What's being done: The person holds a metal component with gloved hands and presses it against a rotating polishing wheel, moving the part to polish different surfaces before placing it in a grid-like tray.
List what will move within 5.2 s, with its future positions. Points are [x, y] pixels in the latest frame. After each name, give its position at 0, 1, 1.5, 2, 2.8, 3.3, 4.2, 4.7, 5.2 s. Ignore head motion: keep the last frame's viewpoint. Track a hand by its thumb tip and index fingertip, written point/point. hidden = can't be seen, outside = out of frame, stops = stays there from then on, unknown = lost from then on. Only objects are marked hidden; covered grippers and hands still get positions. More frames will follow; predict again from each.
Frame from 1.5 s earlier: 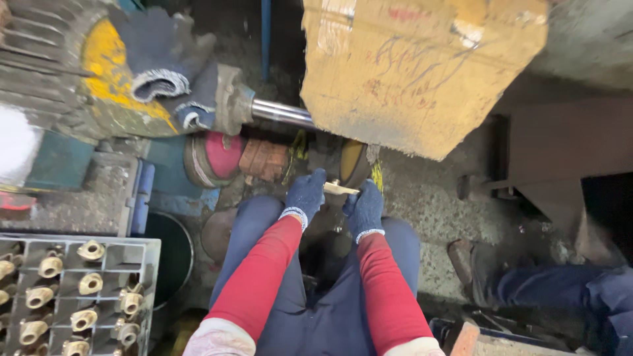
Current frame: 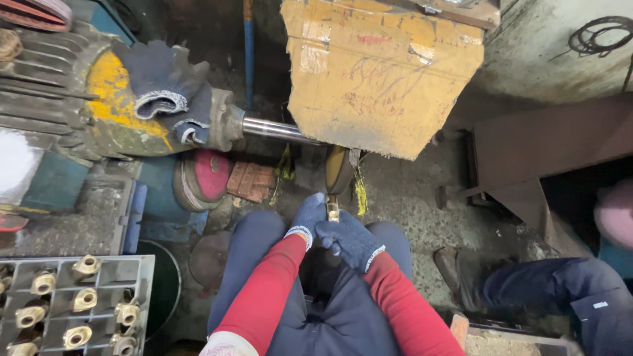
brass lever-shaped component: [333, 211] [329, 199] [327, 198] [324, 196] [310, 218] [317, 223] [177, 262] [106, 271] [125, 273]
brass lever-shaped component: [127, 312] [127, 312] [127, 312] [127, 312] [127, 312] [127, 312] [127, 312] [127, 312] [115, 290]
left hand: [330, 206]/[332, 201] [324, 199]/[328, 194] [321, 198]/[327, 190] [316, 195]/[319, 185] [293, 206]/[295, 192] [316, 240]/[306, 215] [206, 277]/[223, 264] [114, 348]/[105, 324] [132, 291]/[119, 286]
right hand: [320, 226]/[320, 224] [319, 208]/[323, 205] [315, 204]/[317, 202] [312, 206]/[311, 207] [296, 246]/[299, 220] [301, 252]/[316, 210] [229, 248]/[230, 244] [138, 260]/[145, 258] [197, 245]/[200, 251]

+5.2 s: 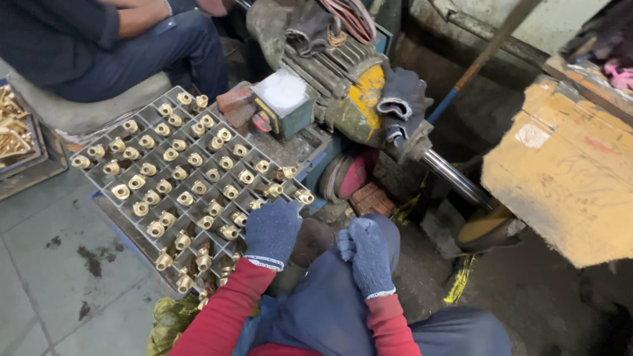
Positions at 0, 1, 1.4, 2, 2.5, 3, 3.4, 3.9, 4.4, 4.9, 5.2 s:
brass lever-shaped component: [289, 211] [403, 296] [427, 315] [438, 319] [443, 331] [439, 277] [433, 291] [432, 290] [435, 276] [453, 301] [463, 311]
left hand: [298, 219]/[293, 210] [378, 253]/[384, 261] [412, 280]/[423, 270] [438, 287]/[451, 276] [462, 293]/[471, 293] [429, 264]/[433, 276] [426, 271]/[429, 284] [426, 277]/[430, 290] [424, 256]/[428, 270] [436, 263]/[444, 272] [435, 279]/[443, 283]
right hand: [357, 224]/[351, 230] [424, 327]/[409, 301] [427, 350]/[443, 336] [415, 346]/[435, 322] [404, 344]/[441, 322] [429, 290]/[431, 291] [428, 289]/[427, 294] [436, 281]/[432, 286] [435, 282]/[426, 293] [456, 316]/[452, 302] [449, 317]/[474, 307]

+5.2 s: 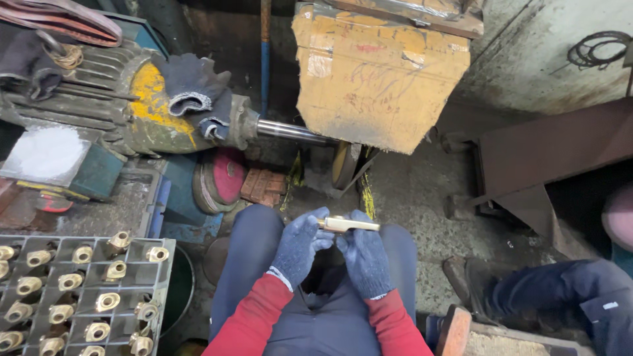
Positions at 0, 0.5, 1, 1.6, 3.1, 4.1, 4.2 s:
brass lever-shaped component: [347, 224] [344, 221] [331, 222] [323, 226] [320, 242] [327, 241] [327, 240]
left hand: [311, 218]/[325, 212] [312, 217]/[322, 213] [298, 209]/[312, 210] [296, 200]/[307, 206] [317, 216]/[325, 210] [318, 223]/[322, 202] [319, 224]/[324, 202]
right hand: [341, 238]/[352, 215] [353, 229]/[350, 213] [343, 232]/[338, 218] [324, 246]/[325, 226] [323, 253]/[307, 239] [322, 262]/[316, 250] [325, 258]/[314, 249]

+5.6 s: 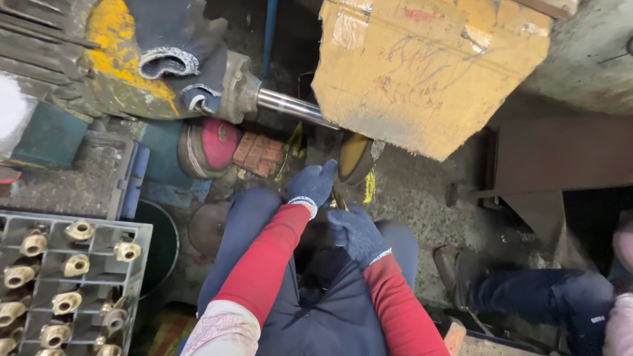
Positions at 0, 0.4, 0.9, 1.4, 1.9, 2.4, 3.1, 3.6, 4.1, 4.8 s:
brass lever-shaped component: [336, 198] [338, 195] [341, 194] [328, 195] [334, 219] [343, 202] [341, 202] [329, 191] [335, 227] [351, 256]
left hand: [333, 162]/[326, 179] [332, 158]/[327, 175] [334, 165]/[332, 168] [322, 157]/[317, 172] [327, 173]/[329, 190] [341, 187]/[342, 191] [332, 178]/[340, 192] [321, 171]/[323, 186] [305, 195]/[320, 187] [341, 217]/[350, 221]
right hand: [332, 214]/[333, 216] [334, 208]/[338, 212] [338, 207]/[340, 209] [325, 211]/[326, 212] [323, 239]/[329, 216] [337, 212]/[337, 210] [334, 203]/[336, 204] [327, 200]/[324, 202] [337, 255]/[339, 222] [365, 245]/[340, 245]

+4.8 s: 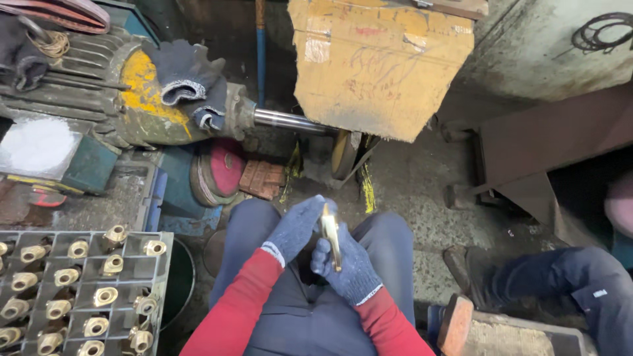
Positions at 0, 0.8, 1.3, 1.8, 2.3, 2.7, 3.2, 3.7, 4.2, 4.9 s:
brass lever-shaped component: [331, 235] [337, 195] [320, 193] [323, 206] [324, 202] [320, 205] [320, 206] [320, 206] [320, 206] [324, 203]
left hand: [318, 200]/[327, 206] [326, 181]/[339, 193] [312, 178]/[324, 189] [314, 179]/[313, 192] [314, 179]/[328, 187] [311, 175]/[327, 187] [314, 175]/[328, 188] [313, 176]/[327, 187] [314, 178]/[327, 187] [318, 178]/[327, 192]
right hand: [342, 224]/[321, 227] [327, 200]/[329, 200] [320, 208]/[315, 210] [316, 233]/[328, 208] [312, 233]/[311, 216] [306, 247]/[310, 218] [305, 246]/[309, 211] [303, 244]/[308, 215] [304, 245]/[307, 212] [312, 227]/[314, 221]

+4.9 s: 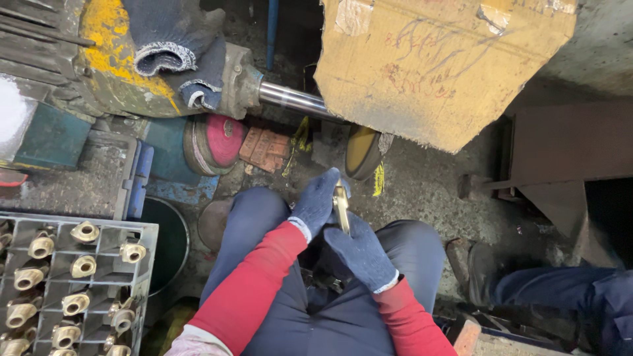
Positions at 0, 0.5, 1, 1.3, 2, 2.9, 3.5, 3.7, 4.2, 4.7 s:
brass lever-shaped component: [341, 206] [350, 197] [354, 197] [353, 195] [354, 198] [341, 187] [349, 225] [362, 232] [360, 253] [361, 250]
left hand: [336, 174]/[345, 191] [343, 182]/[350, 188] [353, 175]/[360, 178] [348, 171]/[357, 180] [356, 180]/[364, 179] [333, 167]/[344, 177] [315, 190]/[339, 194] [323, 210]/[345, 205] [348, 213]/[358, 204] [360, 219]/[375, 215]
right hand: [326, 237]/[328, 227] [342, 205]/[350, 213] [342, 201]/[349, 211] [341, 198]/[349, 209] [342, 196]/[345, 208] [331, 198]/[334, 198] [350, 252]/[354, 230] [366, 246]/[369, 229] [381, 232]/[357, 230] [377, 230]/[356, 232]

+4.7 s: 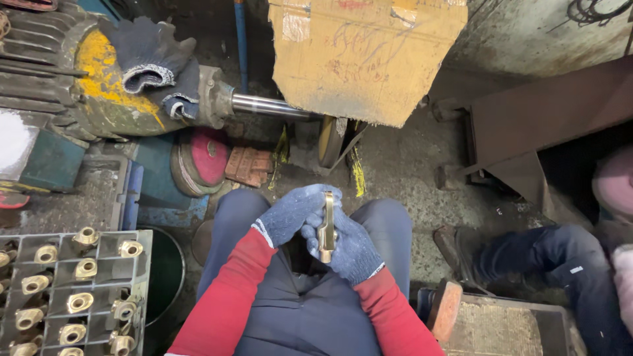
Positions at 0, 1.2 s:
brass lever-shaped component: [327, 227] [325, 201]
left hand: [323, 200]/[337, 196] [318, 182]/[329, 187]
right hand: [338, 205]/[319, 210] [313, 217]/[309, 207]

